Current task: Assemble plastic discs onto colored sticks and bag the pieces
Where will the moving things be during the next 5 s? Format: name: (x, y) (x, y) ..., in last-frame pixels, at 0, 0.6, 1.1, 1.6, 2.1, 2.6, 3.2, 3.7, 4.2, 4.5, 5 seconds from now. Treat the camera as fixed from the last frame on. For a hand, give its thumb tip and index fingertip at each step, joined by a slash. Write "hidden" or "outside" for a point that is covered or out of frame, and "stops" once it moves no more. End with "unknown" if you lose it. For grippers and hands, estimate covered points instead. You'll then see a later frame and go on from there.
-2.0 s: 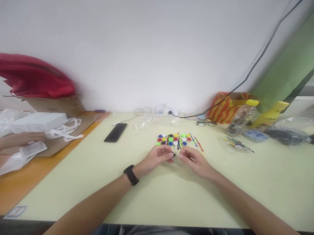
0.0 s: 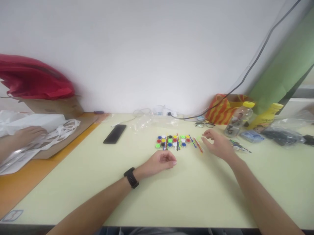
blue plastic stick: (192, 141) (192, 140) (195, 138) (198, 137) (177, 151) (175, 157) (174, 158) (171, 154) (164, 156) (164, 155) (168, 152)
blue plastic disc: (184, 144) (184, 144) (184, 144) (184, 144) (184, 144) (184, 144) (184, 144) (184, 144) (184, 144) (184, 145) (184, 157)
left hand: (178, 164)/(175, 165) (178, 164)/(176, 164) (178, 165)/(176, 165) (178, 165)/(176, 165) (177, 158)/(177, 155) (176, 156)/(173, 158) (174, 155)/(173, 160) (171, 150)/(170, 152) (171, 149)/(169, 152) (171, 149)/(169, 153) (171, 150)/(169, 156)
right hand: (204, 139)/(205, 136) (196, 144)/(194, 142) (195, 142)/(194, 144) (199, 138)/(199, 139) (180, 152)/(179, 153) (177, 156)/(176, 158) (179, 159)/(176, 160) (183, 156)/(178, 151) (190, 146)/(186, 142) (188, 148)/(184, 144) (186, 160)/(187, 160)

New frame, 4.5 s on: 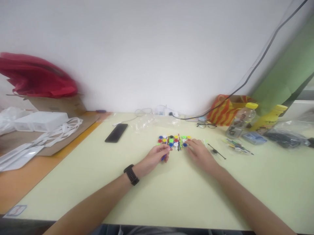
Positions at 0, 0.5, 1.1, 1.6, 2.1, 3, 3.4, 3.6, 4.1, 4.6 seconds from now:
blue plastic stick: (165, 155) (169, 152) (173, 156) (175, 162) stops
blue plastic disc: (185, 145) (185, 158) (177, 161) (173, 162) hidden hidden hidden (171, 162) hidden hidden
left hand: (172, 149)/(170, 153) (172, 150)/(171, 156) (176, 156)/(176, 158) (180, 164)/(182, 164) (179, 164)/(180, 165) (179, 166)/(180, 166) (178, 165)/(181, 165) (179, 165)/(180, 165) (178, 165)/(179, 166) (178, 166)/(179, 167)
right hand: (189, 149)/(185, 145) (187, 161)/(188, 160) (183, 164)/(181, 163) (183, 167)/(180, 165) (186, 169)/(189, 164) (189, 161)/(187, 157) (190, 159)/(191, 156) (198, 156)/(203, 152) (200, 158)/(206, 154) (200, 159)/(208, 156)

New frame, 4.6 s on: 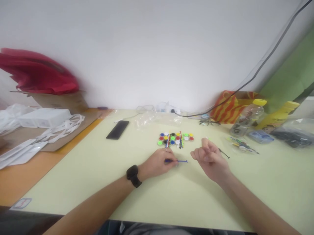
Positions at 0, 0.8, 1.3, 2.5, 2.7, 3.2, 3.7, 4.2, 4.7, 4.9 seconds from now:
blue plastic stick: (176, 161) (176, 161) (177, 164) (177, 149) (178, 148) (176, 151) (177, 152) stops
blue plastic disc: hidden (174, 161) (175, 162) (179, 151) (178, 149) (174, 149) stops
left hand: (179, 164)/(179, 165) (179, 164)/(178, 164) (172, 147)/(173, 147) (167, 141)/(171, 140) (177, 152)/(179, 147) (174, 149)/(173, 147) (175, 152)/(175, 151) (176, 153)/(176, 152) (176, 153)/(177, 151) (175, 151)/(175, 150)
right hand: (203, 157)/(210, 155) (199, 157)/(202, 153) (185, 150)/(187, 157) (183, 153)/(180, 152) (183, 153)/(180, 151) (182, 156)/(179, 153) (185, 158)/(189, 139) (184, 153)/(187, 155) (182, 154)/(183, 156) (185, 158)/(184, 144)

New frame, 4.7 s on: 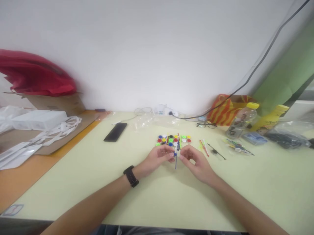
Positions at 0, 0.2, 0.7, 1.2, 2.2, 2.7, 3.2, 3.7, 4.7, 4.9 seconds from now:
blue plastic stick: (177, 157) (176, 156) (177, 158) (176, 158) (177, 157) (176, 159) (177, 156) (176, 156) (208, 134) (219, 140)
blue plastic disc: (175, 155) (174, 154) (174, 156) (175, 158) (175, 155) (175, 157) (175, 156) (174, 153) (208, 136) (218, 141)
left hand: (175, 155)/(176, 153) (173, 153)/(174, 152) (174, 154)/(173, 154) (177, 158)/(177, 158) (175, 156)/(174, 156) (176, 157)/(176, 157) (176, 156)/(175, 155) (174, 154)/(173, 153) (177, 159)/(176, 157) (178, 160)/(176, 160)
right hand: (181, 156)/(181, 157) (184, 159)/(182, 146) (189, 151)/(186, 151) (180, 158)/(182, 162) (193, 145)/(187, 148) (179, 157)/(178, 157) (185, 151)/(185, 142) (185, 148)/(186, 152) (208, 138)/(208, 135) (219, 143)/(218, 143)

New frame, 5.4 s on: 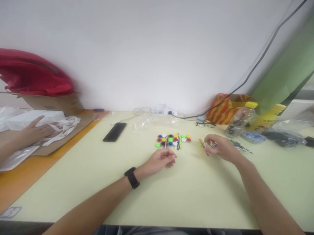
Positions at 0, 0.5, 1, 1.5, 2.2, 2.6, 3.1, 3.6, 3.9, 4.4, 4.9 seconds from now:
red plastic stick: (204, 147) (204, 146) (201, 146) (199, 141) (198, 146) (182, 160) (177, 163) (179, 161) (180, 161) (176, 161) (176, 160)
red plastic disc: (188, 140) (188, 140) (188, 140) (188, 140) (189, 148) (172, 162) (172, 161) (175, 159) (175, 160) (174, 157) (172, 157)
left hand: (177, 155)/(176, 160) (175, 154)/(177, 159) (177, 155)/(177, 160) (177, 155)/(177, 161) (166, 146)/(172, 156) (179, 169)/(176, 165) (180, 168)/(178, 164) (180, 163)/(180, 160) (180, 163)/(180, 160) (178, 162)/(180, 158) (177, 161)/(179, 159)
right hand: (206, 145)/(209, 146) (206, 147)/(206, 150) (206, 149)/(205, 150) (199, 143)/(199, 144) (199, 146)/(198, 148) (184, 159)/(185, 162) (180, 165)/(182, 167) (180, 160)/(181, 162) (180, 159)/(181, 159) (178, 163)/(177, 165) (180, 161)/(177, 164)

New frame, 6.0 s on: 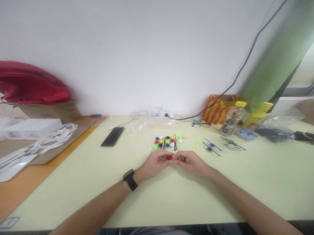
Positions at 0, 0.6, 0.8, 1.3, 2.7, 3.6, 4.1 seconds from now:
left hand: (174, 162)/(176, 158) (173, 162)/(176, 159) (172, 162)/(174, 160) (172, 162)/(172, 161) (170, 155)/(169, 151) (172, 158)/(170, 155) (171, 158)/(170, 154)
right hand: (174, 162)/(174, 165) (173, 163)/(173, 165) (174, 161)/(175, 165) (174, 161)/(177, 165) (181, 153)/(182, 158) (174, 158)/(176, 162) (181, 147)/(176, 151)

